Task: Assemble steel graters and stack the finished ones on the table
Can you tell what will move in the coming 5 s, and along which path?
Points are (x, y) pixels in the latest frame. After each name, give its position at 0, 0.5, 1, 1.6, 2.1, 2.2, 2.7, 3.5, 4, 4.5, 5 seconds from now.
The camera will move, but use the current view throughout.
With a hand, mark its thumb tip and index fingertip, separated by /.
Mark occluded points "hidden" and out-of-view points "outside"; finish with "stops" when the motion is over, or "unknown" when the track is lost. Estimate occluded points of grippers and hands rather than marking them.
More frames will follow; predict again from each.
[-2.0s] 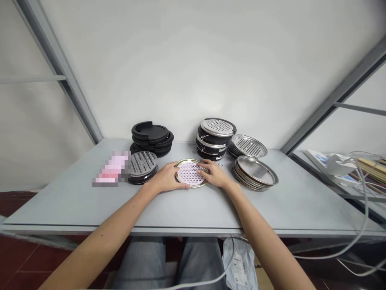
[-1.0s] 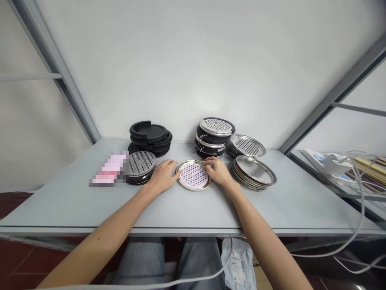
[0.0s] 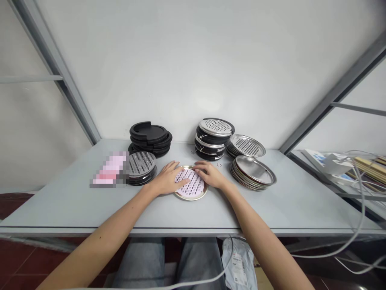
round steel tray with pale toothed centre: (190, 184) (190, 183) (190, 183) (190, 184) (189, 181) (190, 181) (190, 181) (190, 181) (191, 177) (191, 168) (190, 171)
left hand: (188, 181)/(185, 169) (190, 180)/(189, 169) (190, 185)/(188, 169) (183, 202)/(187, 168) unknown
right hand: (197, 170)/(192, 169) (194, 172)/(190, 168) (194, 171)/(190, 172) (195, 171)/(190, 169) (193, 171)/(188, 167) (193, 171)/(188, 167) (192, 172)/(187, 168) (193, 167)/(188, 169) (202, 167)/(197, 161) (207, 163)/(205, 164) (240, 150)/(238, 146)

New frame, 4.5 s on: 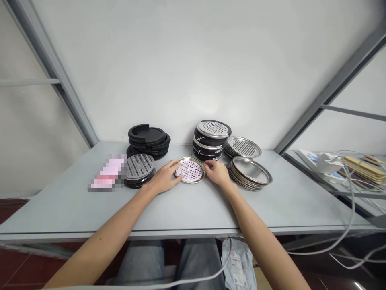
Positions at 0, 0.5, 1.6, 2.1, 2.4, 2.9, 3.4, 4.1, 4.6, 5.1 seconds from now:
round steel tray with pale toothed centre: (189, 170) (189, 172) (189, 173) (189, 174) (189, 177) (190, 179) (190, 179) hidden hidden hidden
perforated steel grater disc: (244, 147) (243, 146) (245, 117) (193, 148) (190, 156) (191, 164) (190, 167) (188, 172) (188, 173) (188, 166)
left hand: (182, 176)/(184, 164) (179, 179)/(184, 165) (183, 175)/(181, 158) (182, 174)/(169, 145) (179, 174)/(170, 146) (184, 180)/(177, 154) (185, 182)/(179, 157) (185, 185)/(178, 165) (183, 188)/(177, 166) (181, 175)/(176, 171)
right hand: (205, 164)/(203, 165) (236, 152)/(235, 148) (263, 126)/(261, 123) (213, 147)/(209, 145) (207, 154)/(204, 153) (206, 160)/(202, 157) (203, 163)/(200, 162) (198, 168)/(198, 170) (197, 170)/(199, 169) (201, 166)/(197, 160)

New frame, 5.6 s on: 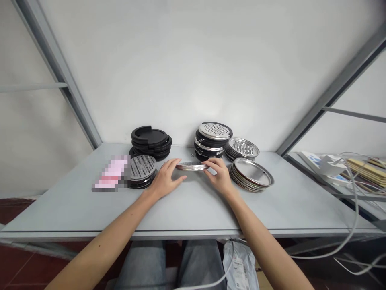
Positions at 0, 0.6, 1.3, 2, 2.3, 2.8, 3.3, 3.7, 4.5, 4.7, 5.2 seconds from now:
perforated steel grater disc: (192, 165) (193, 164) (193, 163) (193, 166) (193, 164) (191, 169) (191, 171) (195, 175) (200, 177) stops
left hand: (183, 175)/(182, 160) (180, 170)/(181, 160) (180, 169)/(181, 162) (180, 172)/(186, 166) (184, 175)/(187, 163) (185, 181)/(189, 170) (185, 186)/(189, 174) (189, 188)/(194, 177) (156, 151)/(159, 143) (138, 144)/(140, 133) (138, 142)/(137, 137)
right hand: (204, 169)/(201, 164) (204, 168)/(203, 161) (201, 168)/(203, 156) (203, 171)/(199, 164) (203, 170)/(199, 165) (197, 182)/(194, 173) (197, 177)/(195, 175) (197, 175)/(196, 166) stops

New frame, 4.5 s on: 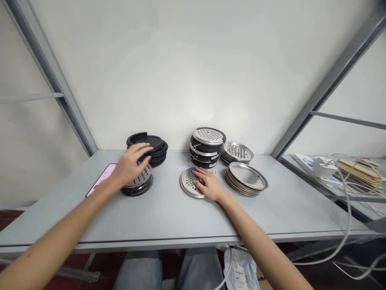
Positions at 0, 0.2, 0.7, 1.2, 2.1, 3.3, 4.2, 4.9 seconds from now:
perforated steel grater disc: (195, 182) (196, 182) (196, 182) (196, 182) (199, 182) (209, 169) (195, 177) (191, 178)
round black plastic base: (145, 142) (145, 142) (143, 142) (142, 142) (131, 138) (174, 188) (183, 180) (183, 180)
left hand: (150, 158)/(154, 150) (134, 150)/(136, 139) (134, 149)/(133, 144) (134, 151)/(133, 146) (120, 143)/(121, 137) (159, 197)/(164, 195) (175, 194)/(179, 186) (177, 195)/(180, 176)
right hand: (194, 181)/(192, 171) (194, 180)/(192, 171) (194, 181)/(192, 171) (194, 181)/(193, 171) (197, 180)/(196, 172) (210, 174)/(206, 165) (196, 195)/(189, 186) (197, 184)/(198, 171)

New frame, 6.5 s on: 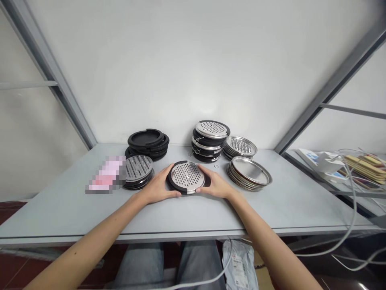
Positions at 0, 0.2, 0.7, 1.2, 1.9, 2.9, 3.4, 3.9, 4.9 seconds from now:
perforated steel grater disc: (188, 176) (187, 175) (188, 170) (188, 175) (189, 173) (191, 174) (190, 170) (194, 167) (187, 169)
right hand: (197, 192)/(197, 164) (196, 192)/(196, 164) (198, 192)/(202, 155) (197, 191)/(197, 164) (197, 189)/(198, 163) (198, 187)/(197, 163) (197, 186)/(198, 161) (205, 173)/(202, 160) (201, 180)/(197, 166)

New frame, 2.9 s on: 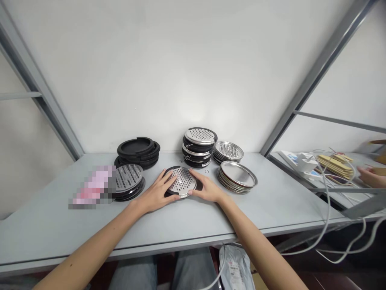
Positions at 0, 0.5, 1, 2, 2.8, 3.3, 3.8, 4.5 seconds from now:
perforated steel grater disc: (182, 181) (181, 177) (184, 175) (178, 177) (179, 176) (194, 148) (206, 124) (199, 130)
round black plastic base: (182, 183) (179, 180) (182, 179) (178, 182) (180, 181) (234, 119) (206, 127) (199, 134)
left hand: (177, 198)/(176, 176) (177, 195)/(177, 175) (170, 187)/(175, 176) (176, 194)/(177, 183) (172, 188)/(174, 178) (169, 184)/(170, 172) stops
right hand: (189, 195)/(188, 170) (188, 193)/(188, 169) (195, 179)/(192, 167) (192, 187)/(187, 173) (189, 187)/(183, 180) (238, 134)/(245, 123) (212, 132)/(208, 125) (202, 142)/(199, 133)

